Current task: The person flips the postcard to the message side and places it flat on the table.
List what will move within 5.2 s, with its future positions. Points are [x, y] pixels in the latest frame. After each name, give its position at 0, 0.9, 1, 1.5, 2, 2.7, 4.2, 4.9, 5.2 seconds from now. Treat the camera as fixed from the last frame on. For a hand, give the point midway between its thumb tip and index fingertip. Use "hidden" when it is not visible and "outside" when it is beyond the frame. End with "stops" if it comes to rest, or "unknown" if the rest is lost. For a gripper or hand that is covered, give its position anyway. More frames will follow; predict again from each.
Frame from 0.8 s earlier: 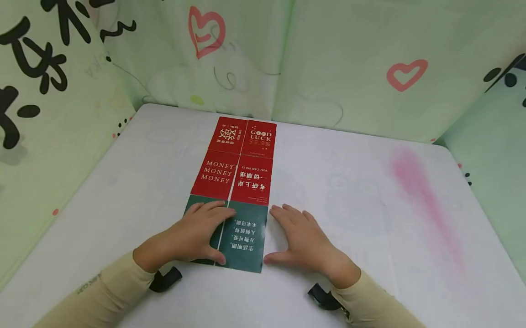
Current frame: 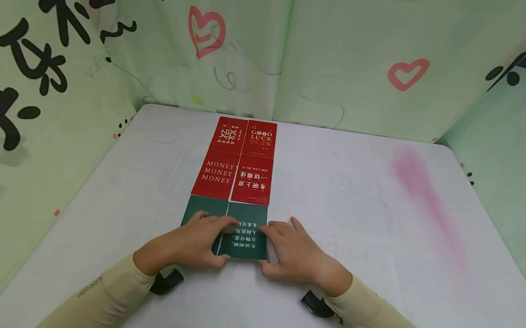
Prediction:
dark green postcard with small white text: [245, 231] [249, 215] [249, 215] [249, 212] [247, 225] [245, 235] stops
left hand: [242, 241] [235, 204] [237, 204] [244, 207] [244, 217] [242, 225] [248, 192] stops
right hand: [267, 242] [282, 212] [281, 213] [274, 211] [270, 219] [269, 227] [274, 195] [268, 193] [269, 194]

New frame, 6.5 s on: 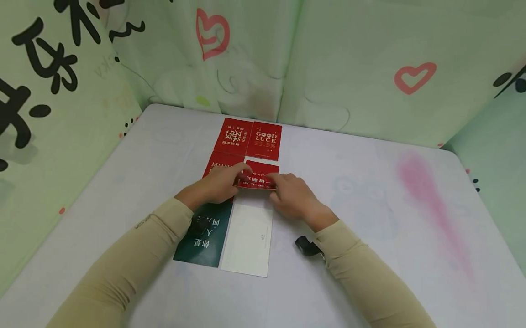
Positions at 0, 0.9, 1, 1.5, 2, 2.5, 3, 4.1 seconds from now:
red postcard with two lines of Chinese text: [259, 176] [262, 164] [262, 165] [261, 172] [260, 178] [258, 180] stops
left hand: [254, 183] [253, 156] [255, 158] [257, 170] [257, 177] [255, 181] [256, 184] [262, 173]
right hand: [277, 183] [287, 162] [285, 163] [280, 171] [277, 179] [275, 182] [275, 183] [278, 175]

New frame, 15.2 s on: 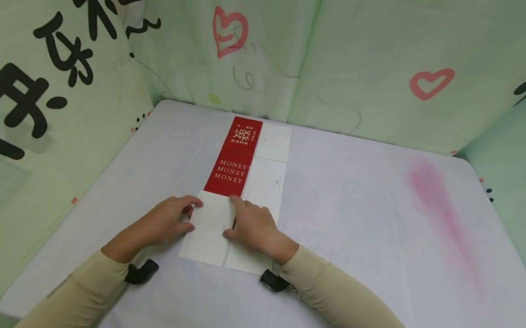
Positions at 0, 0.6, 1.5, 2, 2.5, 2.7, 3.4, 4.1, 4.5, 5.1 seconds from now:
red MONEY postcard: [230, 171] [230, 171] [230, 171] [229, 173] [229, 173] [228, 173] [229, 172] [226, 167] [226, 156] [228, 166]
left hand: [207, 215] [207, 218] [216, 203] [227, 187] [227, 186] [228, 186] [227, 184] [220, 167] [217, 143] [225, 158]
right hand: [235, 216] [234, 219] [242, 200] [241, 186] [242, 188] [241, 188] [241, 189] [246, 173] [255, 152] [250, 163]

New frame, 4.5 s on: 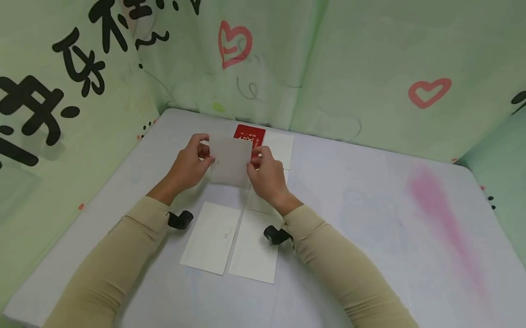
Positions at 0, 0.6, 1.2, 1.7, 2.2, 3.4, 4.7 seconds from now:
red MONEY postcard: [229, 162] [232, 173] [231, 181] stops
left hand: [221, 150] [229, 164] [228, 176] [230, 175] [230, 175] [233, 163] [241, 142]
right hand: [257, 158] [253, 170] [251, 180] [251, 180] [251, 181] [254, 165] [259, 147]

